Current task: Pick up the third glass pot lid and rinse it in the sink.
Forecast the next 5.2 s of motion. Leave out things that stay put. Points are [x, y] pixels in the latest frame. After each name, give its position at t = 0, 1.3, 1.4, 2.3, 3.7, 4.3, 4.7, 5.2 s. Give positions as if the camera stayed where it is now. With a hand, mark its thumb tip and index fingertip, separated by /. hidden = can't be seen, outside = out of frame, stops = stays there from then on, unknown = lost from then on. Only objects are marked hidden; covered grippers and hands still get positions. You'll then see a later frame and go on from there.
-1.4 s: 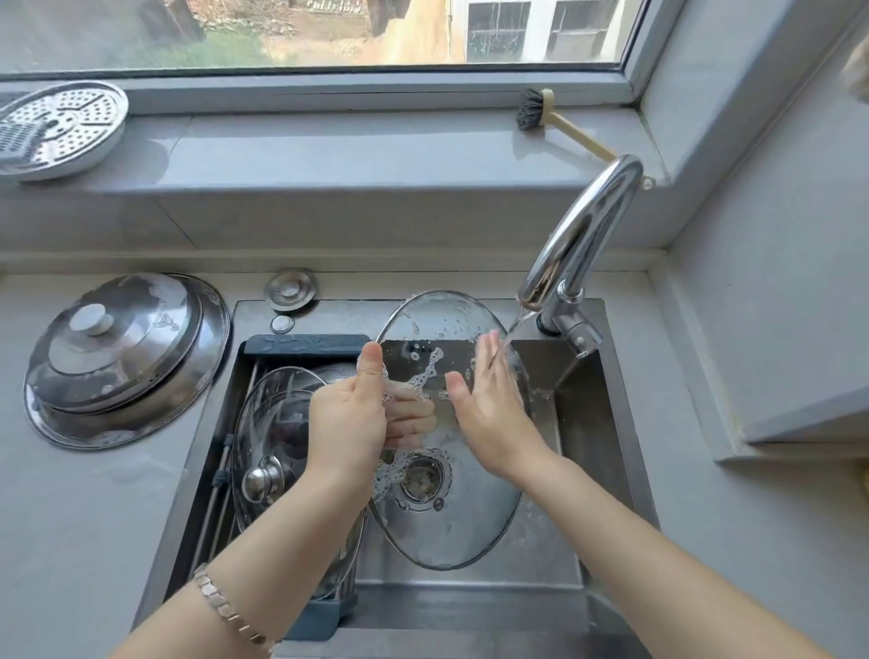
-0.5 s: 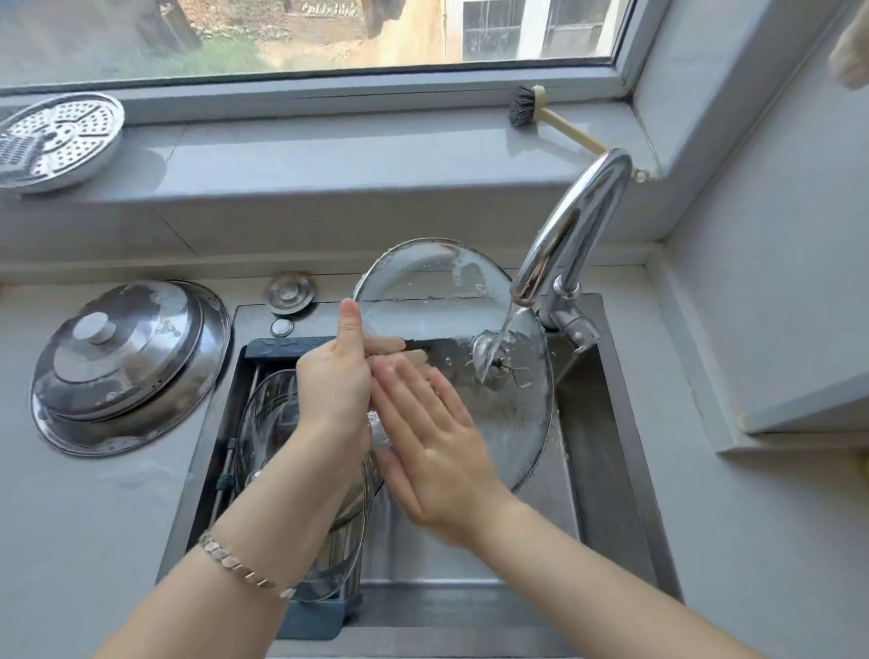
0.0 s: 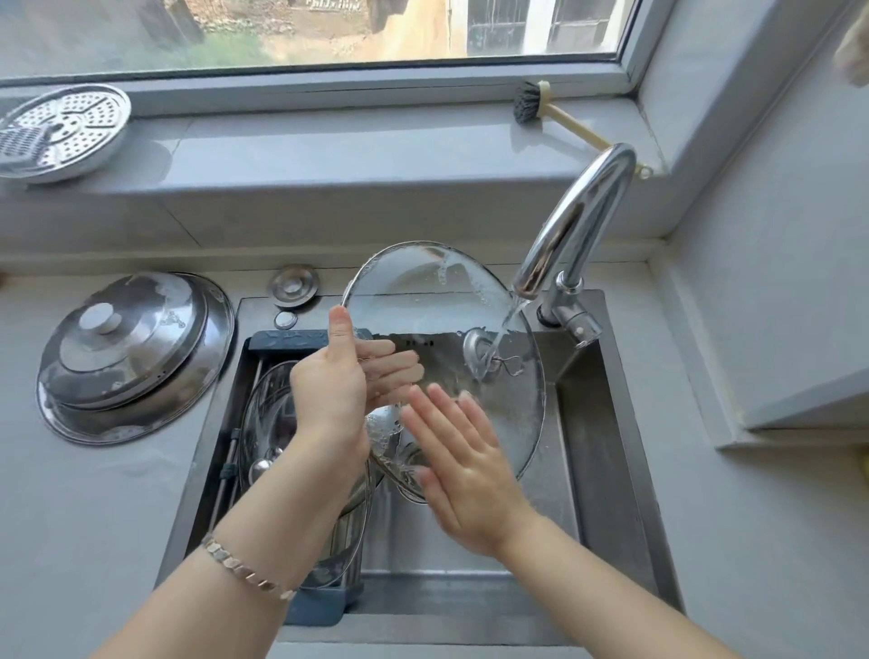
large glass pot lid with metal rim: [443, 372] [447, 416] [443, 419] [449, 408] [532, 460] [533, 460] [532, 473] [506, 458]
left hand: [342, 303]/[392, 345] [336, 335]/[378, 377] [335, 335]/[375, 378] [356, 320]/[394, 366] [398, 402]/[441, 416] [413, 385]/[448, 405] [412, 391]/[433, 419] [401, 380]/[426, 405]
right hand: [415, 452]/[404, 393] [473, 362]/[468, 306] [491, 338]/[492, 320] [492, 375]/[494, 369] [620, 429]/[617, 413] [452, 407]/[472, 337] [422, 406]/[453, 338] [477, 390]/[505, 341]

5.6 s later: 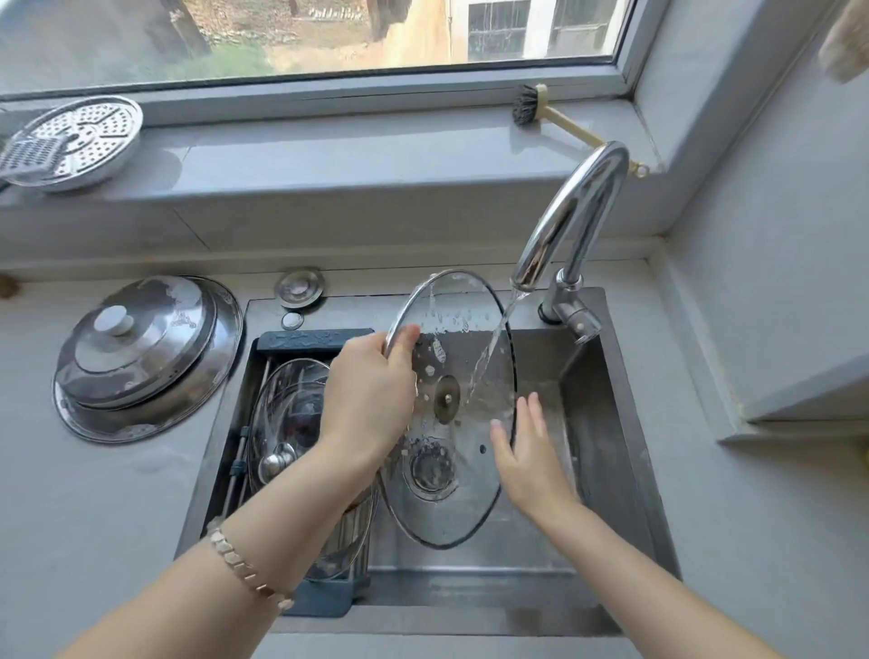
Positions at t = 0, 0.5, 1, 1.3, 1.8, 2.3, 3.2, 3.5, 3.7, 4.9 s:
large glass pot lid with metal rim: [448, 408] [487, 418] [481, 406] [460, 359] [446, 354] [456, 396] [480, 456] [536, 457] [538, 424] [489, 402]
left hand: [413, 316]/[413, 361] [387, 349]/[416, 372] [381, 339]/[410, 360] [360, 318]/[389, 336] [355, 323]/[379, 340] [363, 344]/[385, 364] [400, 367]/[412, 396] [416, 453]/[443, 474] [430, 440]/[458, 466] [448, 361]/[461, 391]
right hand: [490, 421]/[518, 391] [405, 406]/[421, 332] [447, 365]/[473, 303] [424, 477]/[409, 410] [468, 418]/[496, 366] [458, 405]/[483, 349] [555, 443]/[544, 457] [620, 369]/[617, 388] [607, 322]/[598, 332] [519, 427]/[508, 416]

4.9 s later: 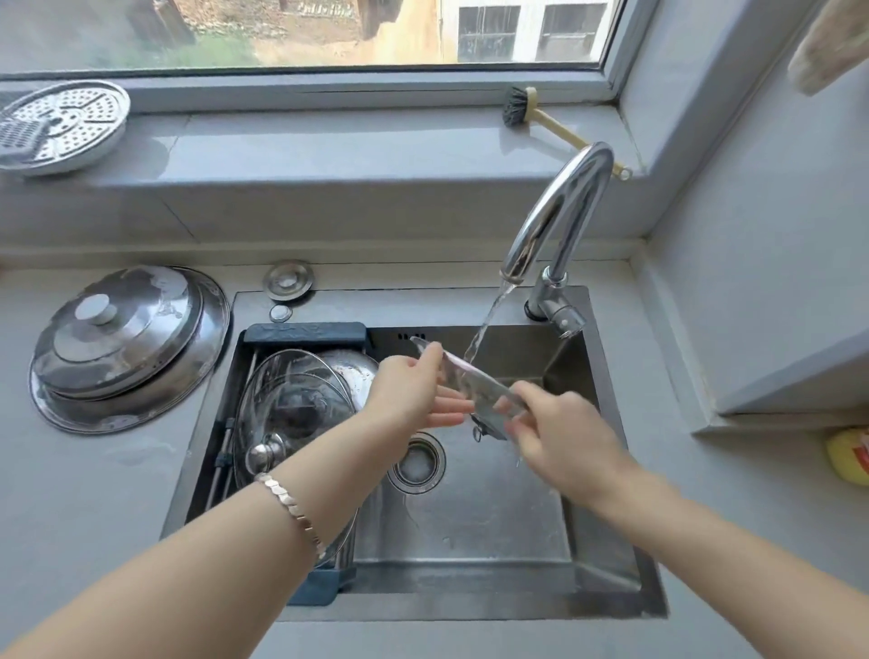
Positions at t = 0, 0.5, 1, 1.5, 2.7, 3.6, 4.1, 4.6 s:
large glass pot lid with metal rim: [478, 391] [540, 449] [446, 433] [470, 365] [468, 386] [474, 398] [450, 432] [459, 421]
left hand: [439, 351]/[451, 381] [405, 405]/[438, 439] [374, 298]/[393, 340] [327, 323]/[359, 343] [405, 293]/[393, 323] [497, 326]/[471, 346] [466, 344]/[431, 368] [404, 313]/[407, 375]
right hand: [507, 415]/[496, 405] [619, 396]/[623, 388] [524, 440]/[513, 459] [576, 329]/[575, 361] [564, 380]/[549, 402] [546, 345]/[538, 331] [486, 434]/[483, 421] [485, 391]/[489, 438]

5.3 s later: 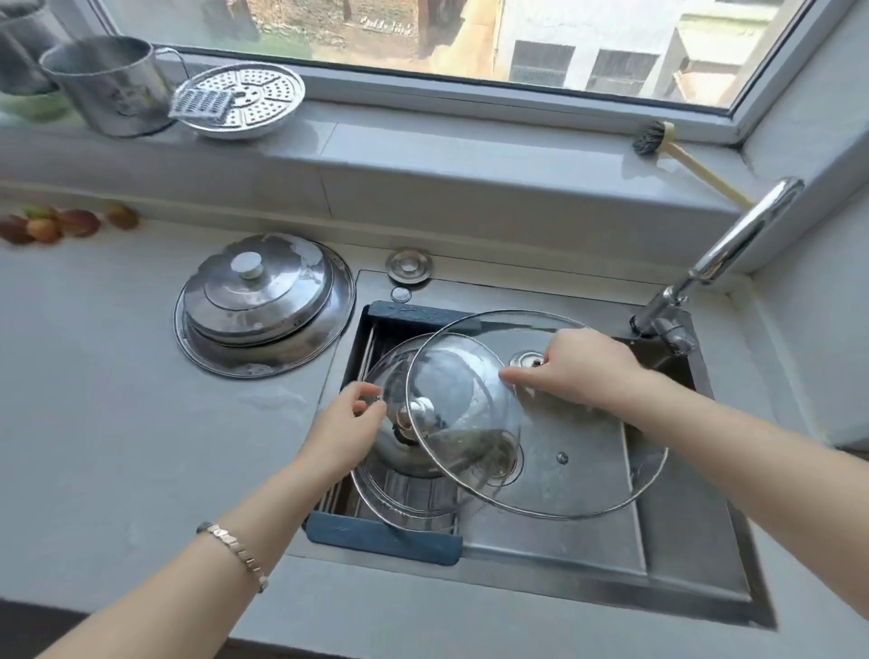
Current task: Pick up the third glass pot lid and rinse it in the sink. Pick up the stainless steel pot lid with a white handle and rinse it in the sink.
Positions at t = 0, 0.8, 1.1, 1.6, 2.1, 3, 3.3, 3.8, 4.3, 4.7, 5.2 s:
large glass pot lid with metal rim: [536, 413] [443, 394] [430, 391] [433, 393] [422, 392] stops
stainless steel pot lid with white knob: [257, 288] [257, 288] [257, 288] [257, 288] [256, 290] [579, 396] [649, 432] [603, 384] [608, 380] [604, 365] [608, 320]
chrome faucet handle: [678, 338] [678, 338] [678, 338] [678, 338] [678, 338] [678, 338] [678, 338] [683, 336] [676, 339] [683, 340] [720, 328]
left hand: [383, 398]/[385, 389] [356, 389]/[361, 386] [357, 390]/[355, 385] [315, 348]/[302, 339] [253, 266]/[261, 261] [547, 298]/[509, 263] [586, 344]/[573, 364] [587, 329]/[578, 329] [592, 325]/[583, 325] [589, 313]/[581, 315] [592, 296]/[590, 296]
right hand: [496, 367]/[562, 381] [393, 365]/[425, 354] [394, 358]/[415, 365] [393, 323]/[411, 321] [365, 290]/[373, 298] [677, 349]/[622, 361] [790, 387]/[701, 390] [663, 323]/[659, 359] [664, 351]/[656, 362] [669, 343]/[665, 362] [627, 335]/[655, 324]

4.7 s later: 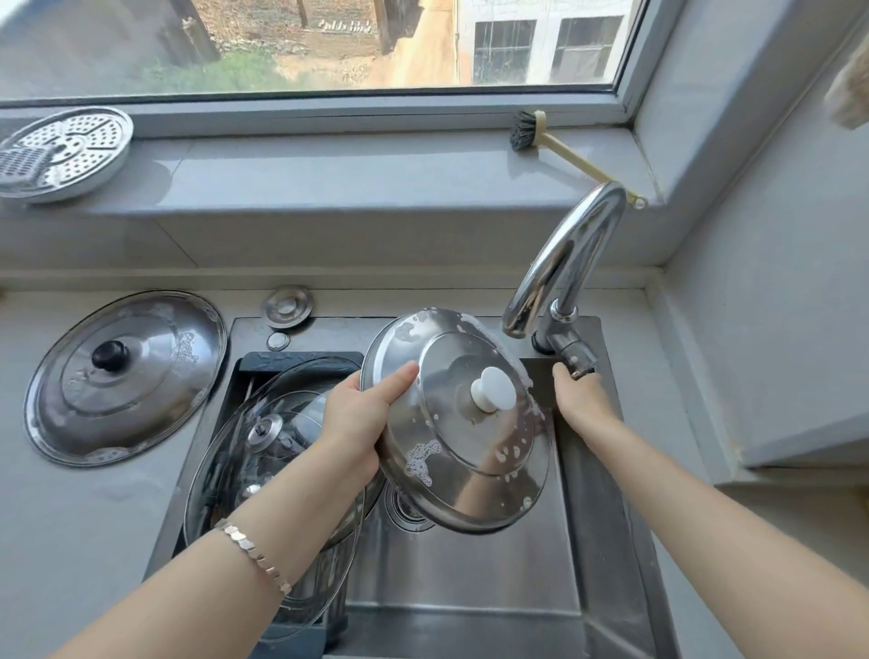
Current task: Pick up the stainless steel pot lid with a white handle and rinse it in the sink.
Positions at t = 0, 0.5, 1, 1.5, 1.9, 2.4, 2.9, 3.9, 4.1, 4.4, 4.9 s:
stainless steel pot lid with white knob: [455, 419] [439, 374] [434, 400] [449, 439] [466, 478] [468, 479] [468, 478] [446, 380] [456, 399] [414, 388] [540, 514]
left hand: [418, 365]/[412, 368] [401, 353]/[396, 355] [391, 372]/[388, 374] [390, 389]/[395, 385] [432, 423]/[432, 412] [436, 413]/[440, 412] [434, 409]/[437, 413] [370, 336]/[390, 350] [381, 347]/[403, 355] [344, 336]/[361, 352] [465, 425]/[474, 452]
right hand: [559, 367]/[566, 385] [455, 391]/[512, 362] [470, 382]/[521, 372] [531, 379]/[514, 343] [497, 379]/[505, 332] [471, 358]/[477, 310] [418, 394]/[409, 358] [401, 437]/[405, 377] [385, 390]/[387, 333] [464, 498]/[483, 424] [585, 472]/[541, 427]

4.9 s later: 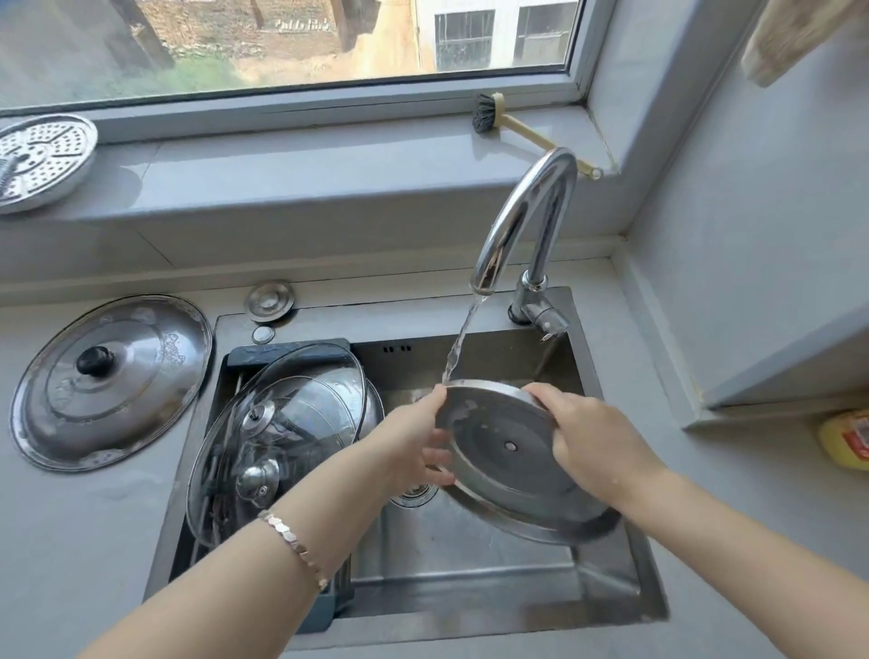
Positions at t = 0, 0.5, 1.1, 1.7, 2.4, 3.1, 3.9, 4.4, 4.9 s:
stainless steel pot lid with white knob: [523, 459] [516, 449] [500, 433] [509, 447] [459, 427] [455, 418] [490, 430] [456, 403] [434, 312]
left hand: [449, 388]/[459, 413] [400, 407]/[435, 436] [374, 376]/[397, 398] [391, 394]/[420, 404] [377, 366]/[381, 398] [372, 342]/[375, 388] [381, 355]/[395, 397] [364, 328]/[361, 379] [338, 291]/[352, 302]
right hand: [561, 418]/[518, 383] [595, 416]/[591, 390] [459, 397]/[476, 332] [398, 468]/[389, 388] [470, 399]/[487, 362] [453, 410]/[493, 378] [412, 378]/[420, 321] [472, 356]/[498, 311] [381, 444]/[385, 408]

